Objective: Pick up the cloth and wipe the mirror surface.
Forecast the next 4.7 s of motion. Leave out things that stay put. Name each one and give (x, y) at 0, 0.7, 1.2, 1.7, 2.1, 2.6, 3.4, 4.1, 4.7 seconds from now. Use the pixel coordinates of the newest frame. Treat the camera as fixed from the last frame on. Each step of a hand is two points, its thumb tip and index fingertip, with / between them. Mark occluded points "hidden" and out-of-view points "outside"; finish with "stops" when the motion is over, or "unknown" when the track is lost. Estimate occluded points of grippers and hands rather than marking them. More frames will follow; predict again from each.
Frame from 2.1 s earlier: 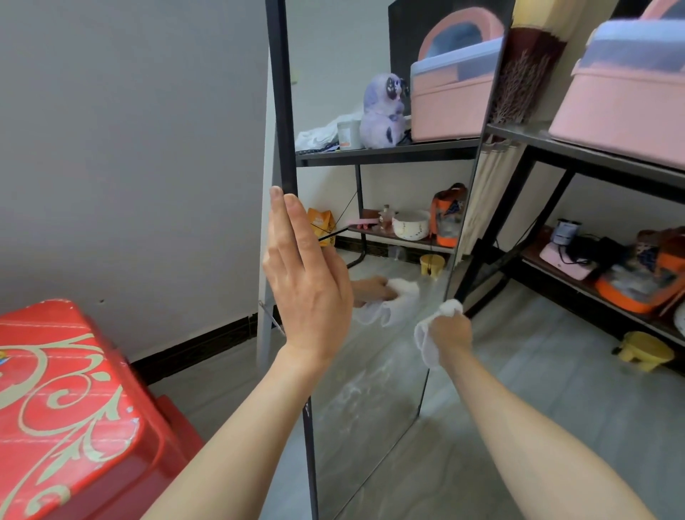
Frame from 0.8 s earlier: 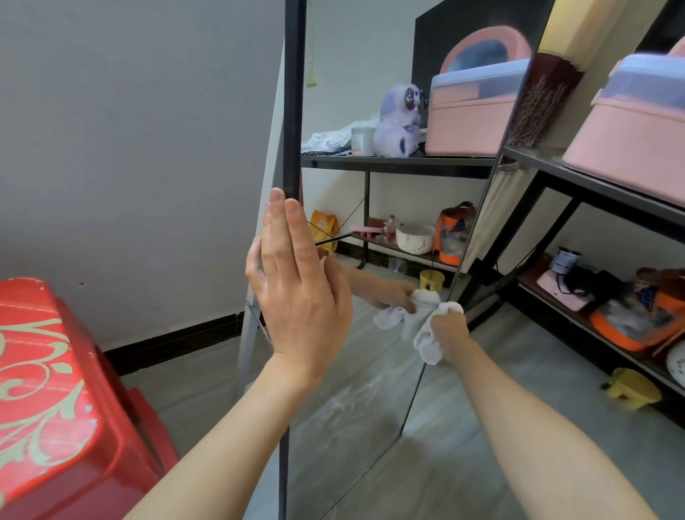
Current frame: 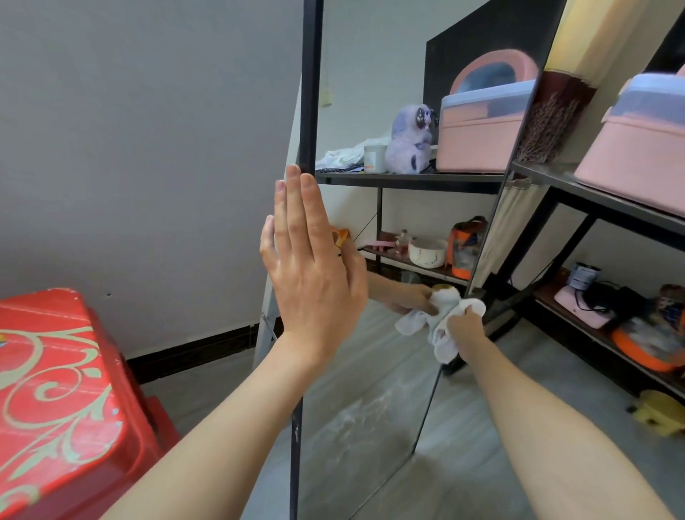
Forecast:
white cloth: (451, 326) (443, 351) (462, 313) (431, 405) (427, 452) (405, 499) (413, 489) outside outside
left hand: (340, 236)/(305, 180) (341, 239)/(307, 181) (340, 248)/(309, 193) (339, 255)/(311, 199) (337, 307)/(308, 243) (356, 494)/(361, 453) (399, 460)/(390, 480) (383, 451)/(372, 438) (408, 510)/(402, 492)
right hand: (452, 317)/(460, 310) (447, 341)/(458, 337) (459, 319)/(474, 306) (434, 393)/(430, 396) (429, 422)/(438, 424) (445, 470)/(432, 459) (467, 434)/(465, 409) (449, 488)/(448, 503) (421, 459)/(423, 461)

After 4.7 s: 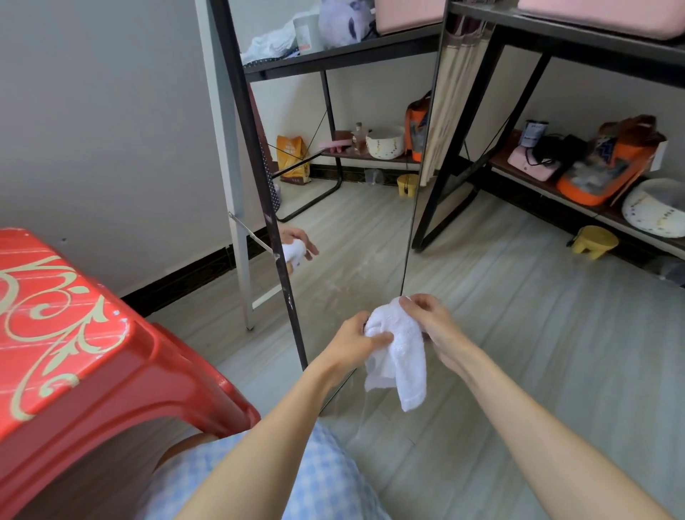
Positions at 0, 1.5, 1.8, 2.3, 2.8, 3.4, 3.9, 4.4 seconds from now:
white cloth: (398, 350) (331, 308) (311, 289) (346, 284) (348, 330) (350, 286) (360, 247) (362, 316)
left hand: (391, 333)/(386, 324) (257, 249)/(286, 245) (281, 254)/(289, 255) (282, 257)/(290, 249) (281, 258)/(283, 250) (275, 259)/(274, 251) (281, 258)/(280, 247) (279, 259)/(277, 251)
right hand: (397, 298)/(399, 301) (332, 300)/(330, 275) (308, 276)/(319, 263) (350, 274)/(364, 260) (358, 319)/(371, 312) (349, 287)/(357, 283) (364, 234)/(385, 213) (379, 300)/(381, 286)

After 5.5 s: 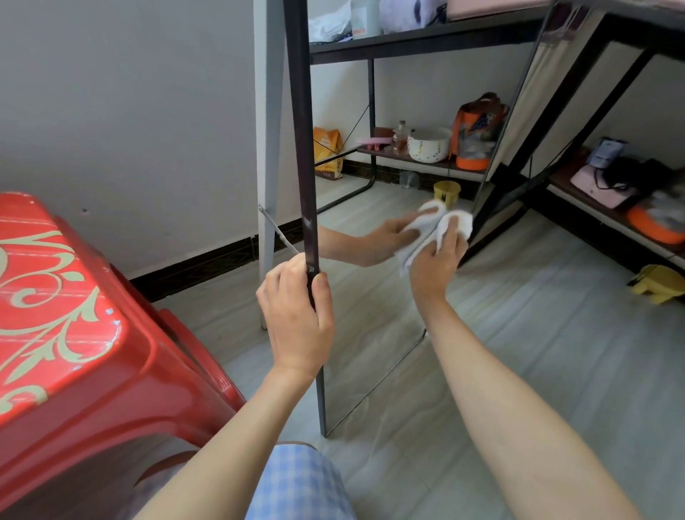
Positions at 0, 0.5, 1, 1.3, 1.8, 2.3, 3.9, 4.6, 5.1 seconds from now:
white cloth: (441, 235) (422, 324) (451, 213) (407, 316) (436, 268) (458, 336) (439, 306) (440, 306) (430, 293)
left hand: (313, 272)/(314, 258) (310, 269)/(311, 254) (316, 270)/(315, 257) (316, 273)/(310, 250) (329, 315)/(291, 281) (375, 374)/(351, 382) (403, 281)/(420, 276) (409, 275)/(423, 272) (417, 290)/(422, 272)
right hand: (435, 238)/(453, 214) (439, 314)/(438, 299) (455, 227)/(470, 195) (421, 309)/(427, 292) (444, 270)/(451, 245) (487, 343)/(477, 313) (453, 310)/(451, 288) (454, 303)/(450, 290) (426, 298)/(439, 280)

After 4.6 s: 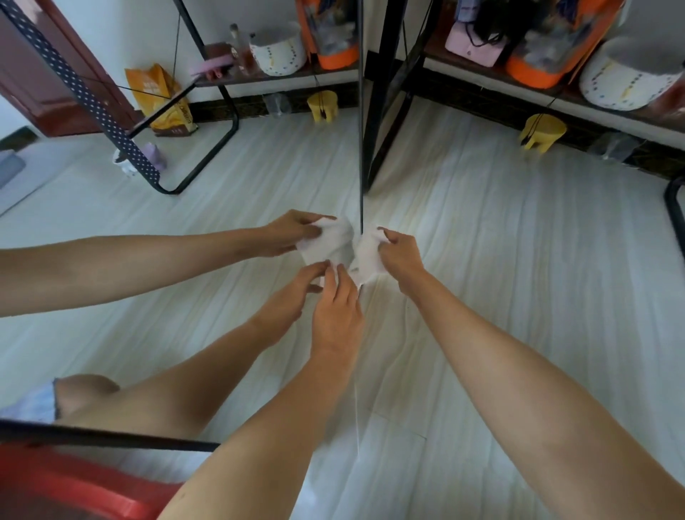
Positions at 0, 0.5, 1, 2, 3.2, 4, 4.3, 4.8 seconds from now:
white cloth: (368, 255) (351, 247) (369, 219) (356, 278) (363, 444) (344, 486) (343, 493) (339, 489)
left hand: (318, 233)/(333, 221) (334, 251)/(332, 223) (314, 210)/(313, 184) (335, 266)/(344, 255) (353, 455)/(346, 387) outside/(330, 519) (330, 481)/(315, 475) (299, 455)/(337, 458)
right hand: (383, 246)/(372, 230) (349, 256)/(355, 225) (374, 224)/(377, 196) (359, 271)/(356, 257) (368, 426)/(364, 426) (363, 441)/(352, 434) (380, 438)/(375, 451) (328, 473)/(327, 453)

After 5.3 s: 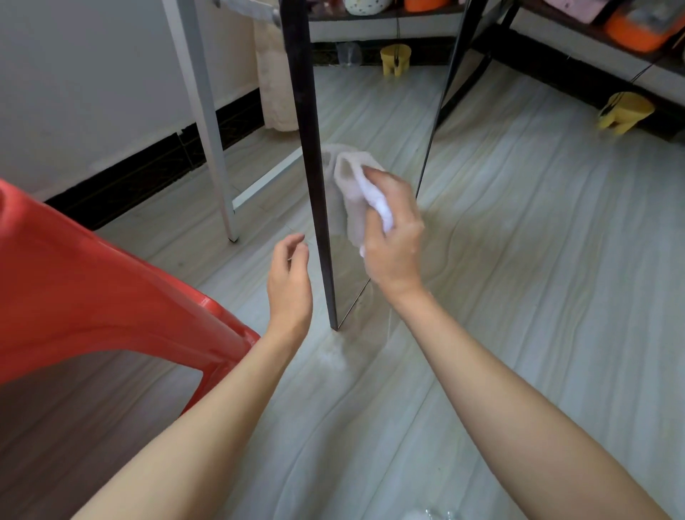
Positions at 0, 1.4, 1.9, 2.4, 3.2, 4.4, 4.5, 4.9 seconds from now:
white cloth: (360, 196) (371, 185) (388, 232) (366, 277) (378, 268) (374, 270) (371, 287) (352, 291)
left hand: (300, 243)/(311, 236) (322, 215)/(319, 251) (322, 223)/(322, 254) (323, 234)/(333, 251) (366, 308)/(370, 299) (346, 319)/(351, 321) (338, 329)/(341, 330) (311, 302)/(313, 286)
right hand: (374, 206)/(364, 175) (361, 188)/(372, 166) (400, 225)/(402, 204) (378, 262)/(368, 258) (379, 260)/(374, 257) (370, 264)/(372, 253) (373, 279)/(369, 270) (342, 296)/(355, 275)

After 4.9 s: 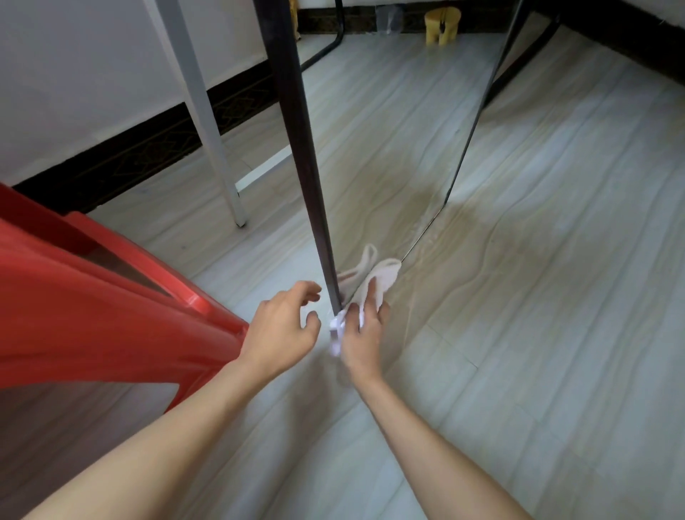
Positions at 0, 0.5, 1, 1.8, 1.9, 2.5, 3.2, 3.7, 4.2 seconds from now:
white cloth: (365, 298) (365, 307) (386, 395) (398, 381) (413, 365) (383, 268) (362, 317) (446, 180) (426, 253)
left hand: (313, 310)/(318, 290) (324, 309)/(337, 282) (336, 350)/(343, 331) (381, 344)/(382, 337) (399, 376)/(406, 359) (309, 306)/(306, 308) (338, 289)/(340, 298) (390, 326)/(377, 325) (364, 327)/(371, 316)
right hand: (352, 303)/(370, 279) (346, 320)/(349, 302) (392, 373)/(378, 364) (400, 353)/(386, 356) (412, 345)/(394, 350) (377, 271)/(387, 257) (363, 314)/(360, 302) (447, 195)/(445, 178) (434, 250)/(427, 233)

